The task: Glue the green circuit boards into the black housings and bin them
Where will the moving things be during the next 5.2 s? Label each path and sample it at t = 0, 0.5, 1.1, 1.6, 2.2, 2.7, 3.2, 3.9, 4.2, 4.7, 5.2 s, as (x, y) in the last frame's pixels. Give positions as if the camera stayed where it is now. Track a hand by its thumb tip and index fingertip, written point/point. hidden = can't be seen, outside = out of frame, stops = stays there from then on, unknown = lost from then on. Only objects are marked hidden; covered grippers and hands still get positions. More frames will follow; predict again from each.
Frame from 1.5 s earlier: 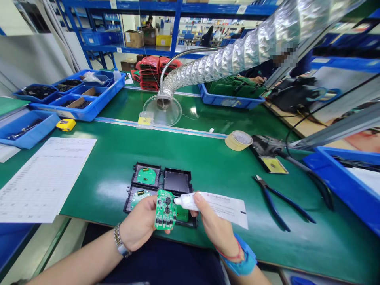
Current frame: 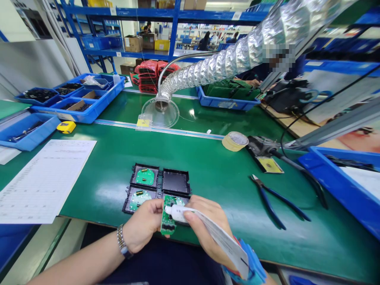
green circuit board: (169, 215) (168, 213) (166, 212) (165, 211) (162, 211) (161, 212) (161, 212) (158, 209) (158, 209) (157, 211) (159, 205)
white glue tube: (209, 231) (207, 242) (206, 243) (208, 245) (211, 246) (212, 246) (200, 200) (226, 176) (245, 156) (248, 138) (247, 139)
left hand: (183, 219)/(176, 218) (180, 218)/(173, 218) (179, 217)/(177, 214) (178, 216)/(177, 213) (174, 219)/(169, 217) (174, 218)/(169, 219) (168, 206)/(168, 212) (172, 212)/(167, 212) (171, 213)/(166, 213) (170, 214)/(163, 214) (172, 206)/(166, 205)
right hand: (186, 209)/(186, 223) (185, 222)/(182, 235) (185, 222)/(182, 233) (187, 226)/(186, 235) (190, 225)/(190, 237) (190, 225)/(193, 239) (191, 191)/(190, 213) (218, 167)/(219, 174) (235, 157)/(235, 153) (243, 134)/(237, 135) unknown

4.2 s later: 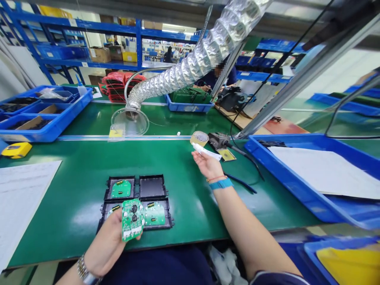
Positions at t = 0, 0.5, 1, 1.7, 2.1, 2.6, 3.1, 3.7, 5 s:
green circuit board: (132, 219) (131, 222) (132, 214) (154, 184) (157, 185) (158, 185) (156, 179) (154, 183) (154, 182)
white glue tube: (206, 151) (207, 136) (206, 137) stops
left hand: (143, 219)/(140, 221) (143, 220)/(137, 222) (144, 212)/(140, 213) (148, 177)/(150, 179) (150, 179)/(152, 181) (151, 179)/(154, 181) (151, 195)/(152, 190) (149, 200)/(151, 194) (150, 198)/(151, 193)
right hand: (199, 154)/(198, 150) (203, 133)/(199, 135) unknown

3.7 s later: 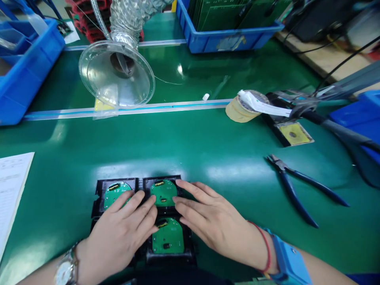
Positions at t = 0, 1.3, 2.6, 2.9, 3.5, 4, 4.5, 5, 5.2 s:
left hand: (156, 226)/(159, 208) (156, 224)/(159, 207) (157, 223)/(158, 208) (157, 223)/(158, 208) (156, 222)/(158, 209) (155, 222)/(158, 208) (155, 221)/(157, 209) (104, 262)/(115, 251) (100, 280)/(114, 272)
right hand: (183, 215)/(175, 209) (183, 214)/(174, 208) (183, 214)/(173, 208) (183, 213)/(173, 208) (183, 213)/(174, 208) (182, 213)/(173, 207) (182, 213)/(174, 208) (199, 258)/(184, 242) (195, 279)/(182, 259)

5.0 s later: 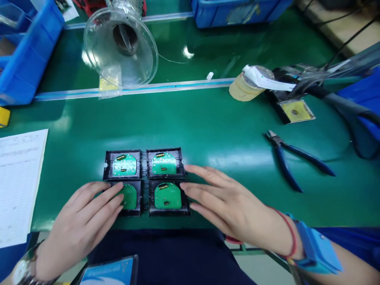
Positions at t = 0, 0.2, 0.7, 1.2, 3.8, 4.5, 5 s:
black marker pen: hidden hidden hidden hidden hidden (169, 179) (150, 162)
black pen cap: hidden hidden hidden hidden hidden (130, 245) (108, 157)
left hand: (118, 207)/(127, 199) (115, 221)/(126, 214) (105, 215)/(101, 205) (109, 215)/(104, 199) (83, 264)/(99, 237) (125, 245)/(125, 234) (110, 156)/(114, 158)
right hand: (195, 201)/(183, 193) (191, 218)/(181, 206) (184, 212)/(180, 197) (181, 209)/(178, 190) unknown

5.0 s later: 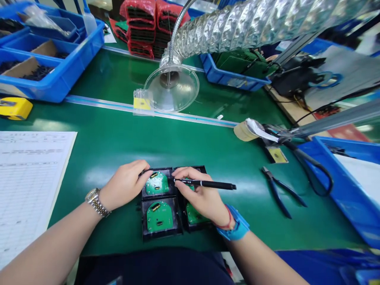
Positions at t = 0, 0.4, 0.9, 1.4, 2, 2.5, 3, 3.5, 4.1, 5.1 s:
black marker pen: (206, 184) (198, 181) (194, 182) (195, 182) (200, 183) (197, 185) (196, 186) (196, 186) (196, 186) (227, 202)
black pen cap: (146, 172) (148, 173) (148, 174) (148, 173) (149, 175) hidden hidden hidden hidden (155, 180)
left hand: (151, 172)/(150, 173) (154, 174)/(154, 175) (154, 174)/(153, 175) (154, 173)/(153, 176) (155, 176)/(154, 177) (161, 197)/(160, 197) (161, 197)/(158, 197) (161, 197)/(158, 196) (160, 197)/(158, 196) (159, 182)/(162, 180)
right hand: (177, 180)/(175, 181) (173, 177)/(171, 179) (171, 177)/(169, 179) (171, 176)/(169, 179) (174, 179)/(173, 184) (173, 183)/(173, 189) (173, 184)/(171, 189) (173, 183)/(172, 190) (173, 184)/(172, 189) (188, 192)/(185, 190)

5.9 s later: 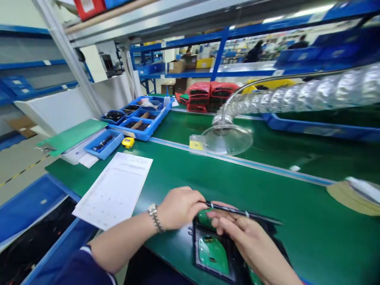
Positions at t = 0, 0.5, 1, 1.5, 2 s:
left hand: (199, 199)/(199, 200) (109, 142)/(103, 146) (188, 227)/(190, 223) (203, 230)/(206, 229) (190, 232)/(193, 231)
right hand: (220, 213)/(213, 205) (280, 256)/(271, 242) (308, 275)/(292, 269) (310, 261)/(298, 256) (246, 245)/(239, 246)

